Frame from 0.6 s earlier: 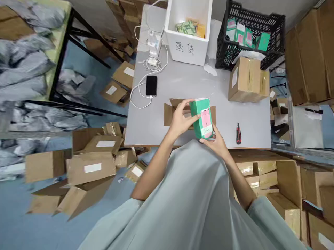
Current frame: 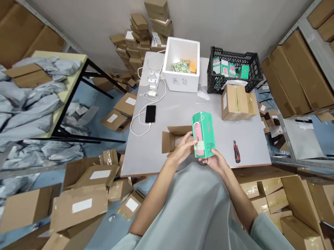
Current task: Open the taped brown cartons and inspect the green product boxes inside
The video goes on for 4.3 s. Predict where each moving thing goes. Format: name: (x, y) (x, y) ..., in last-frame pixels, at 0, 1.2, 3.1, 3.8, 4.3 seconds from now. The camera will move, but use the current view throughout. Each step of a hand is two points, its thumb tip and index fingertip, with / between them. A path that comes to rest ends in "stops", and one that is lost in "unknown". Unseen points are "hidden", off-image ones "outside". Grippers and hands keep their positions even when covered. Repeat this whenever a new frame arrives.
green and pink product box: (204, 135) (219, 63) (229, 66) stops
open brown carton with packing material: (178, 140) (178, 140) (168, 154) outside outside
left hand: (198, 142)/(198, 135) (219, 67)/(215, 63) (141, 164)/(148, 157) unknown

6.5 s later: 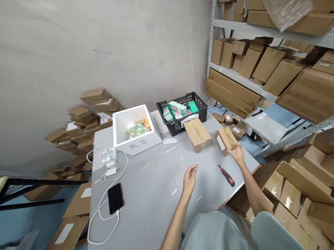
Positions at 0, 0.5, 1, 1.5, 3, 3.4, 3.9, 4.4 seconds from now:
small taped brown carton: (226, 140) (204, 186) (182, 199) (183, 211) (181, 210) (183, 209) (182, 207) (182, 205)
left hand: (197, 168)/(198, 166) (187, 182)/(185, 182) (173, 217)/(169, 212) (169, 226)/(164, 214) (167, 224)/(167, 222) (173, 231)/(172, 225) (169, 226)/(169, 221) (175, 219)/(170, 219)
right hand: (228, 150)/(232, 147) (216, 203)/(215, 191) (202, 200)/(194, 191) (196, 200)/(192, 190) (196, 199)/(200, 202) (204, 208)/(199, 204) (196, 195)/(199, 199) (195, 199)/(198, 194)

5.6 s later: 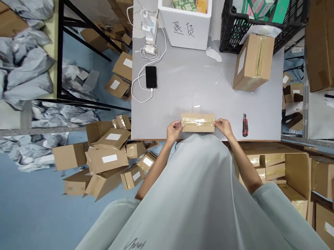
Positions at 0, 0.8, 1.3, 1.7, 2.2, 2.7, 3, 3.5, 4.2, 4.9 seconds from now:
small taped brown carton: (198, 123) (223, 124) (216, 122) (200, 119) (200, 118) (197, 117) (195, 117) (198, 115) (185, 112) (195, 118)
left hand: (185, 124)/(181, 122) (201, 123)/(197, 116) (207, 122)/(207, 116) (187, 110)/(184, 108) (184, 115)/(184, 115) (184, 118)/(182, 115) (184, 118)/(182, 114) (193, 115)/(191, 110) (170, 111)/(168, 109) (184, 121)/(184, 119)
right hand: (212, 121)/(214, 124) (234, 124)/(232, 125) (227, 129)/(224, 131) (220, 124)/(219, 128) (211, 124)/(212, 123) (212, 124)/(212, 121) (209, 122)/(209, 121) (204, 120)/(203, 119) (201, 121)/(200, 118) (209, 123)/(208, 119)

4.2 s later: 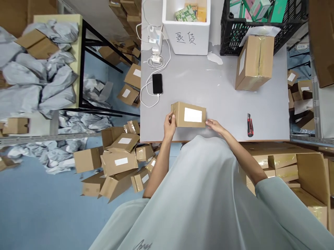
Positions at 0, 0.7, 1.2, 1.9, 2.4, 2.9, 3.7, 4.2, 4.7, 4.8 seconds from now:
small taped brown carton: (189, 115) (199, 120) (202, 116) (200, 130) (200, 130) (200, 130) (200, 130) (203, 129) (204, 126) (206, 124)
larger taped brown carton: (255, 62) (255, 62) (255, 62) (255, 62) (254, 61) (264, 73) (264, 57) stops
red and black utility knife: (250, 125) (250, 125) (250, 125) (250, 125) (250, 125) (250, 125) (250, 125) (250, 122) (222, 123) (223, 121)
left hand: (174, 114)/(173, 112) (188, 122)/(188, 121) unknown
right hand: (204, 122)/(204, 120) (213, 124)/(212, 120) (218, 120)/(217, 121) (238, 102)/(243, 99) (255, 76)/(258, 76) (254, 87)/(252, 91) (246, 81)/(247, 84) (245, 124)/(250, 124) (221, 122)/(222, 123) (222, 120)/(224, 120)

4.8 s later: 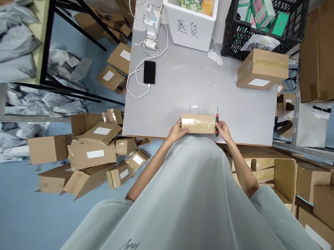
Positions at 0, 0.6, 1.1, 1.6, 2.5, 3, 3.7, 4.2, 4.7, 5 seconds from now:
small taped brown carton: (198, 124) (205, 115) (204, 117) (203, 116) (200, 116) (205, 115) stops
red and black utility knife: (217, 124) (222, 108) (191, 115) (188, 114) (183, 115) (211, 115) (227, 118) (220, 117) (223, 116) (249, 119)
left hand: (191, 129)/(186, 117) (192, 122)/(189, 110) stops
right hand: (215, 122)/(217, 122) (223, 115)/(227, 111) (202, 119)/(201, 113) (202, 116)/(198, 113) (197, 116)/(195, 115) (223, 115)/(217, 115) (234, 122)/(227, 116) (227, 117)/(219, 115) (231, 116)/(224, 114) (254, 119)/(249, 118)

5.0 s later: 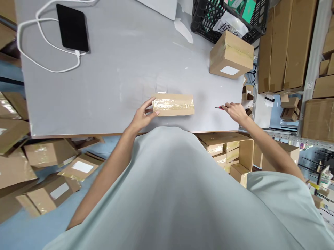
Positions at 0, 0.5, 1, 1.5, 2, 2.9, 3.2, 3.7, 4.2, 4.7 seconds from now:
small taped brown carton: (174, 105) (173, 105) (173, 105) (173, 105) (171, 105) (181, 106) stops
red and black utility knife: (223, 108) (198, 103) (194, 103) (201, 104) (208, 102) (198, 98) (197, 98) (197, 104) (174, 113) (169, 113)
left hand: (161, 111)/(156, 97) (160, 110)/(155, 97) (163, 102)/(155, 97) (162, 102)/(154, 100) (159, 102)/(151, 99) (165, 111)/(165, 107) (163, 103)/(164, 100) stops
right hand: (226, 108)/(222, 107) (205, 106)/(196, 101) (202, 104)/(192, 102) (209, 102)/(199, 102) (210, 104)/(207, 101) (195, 101)/(195, 99) (196, 101)/(195, 97) (195, 108)/(194, 100) (175, 118)/(172, 106) (169, 120)/(170, 104)

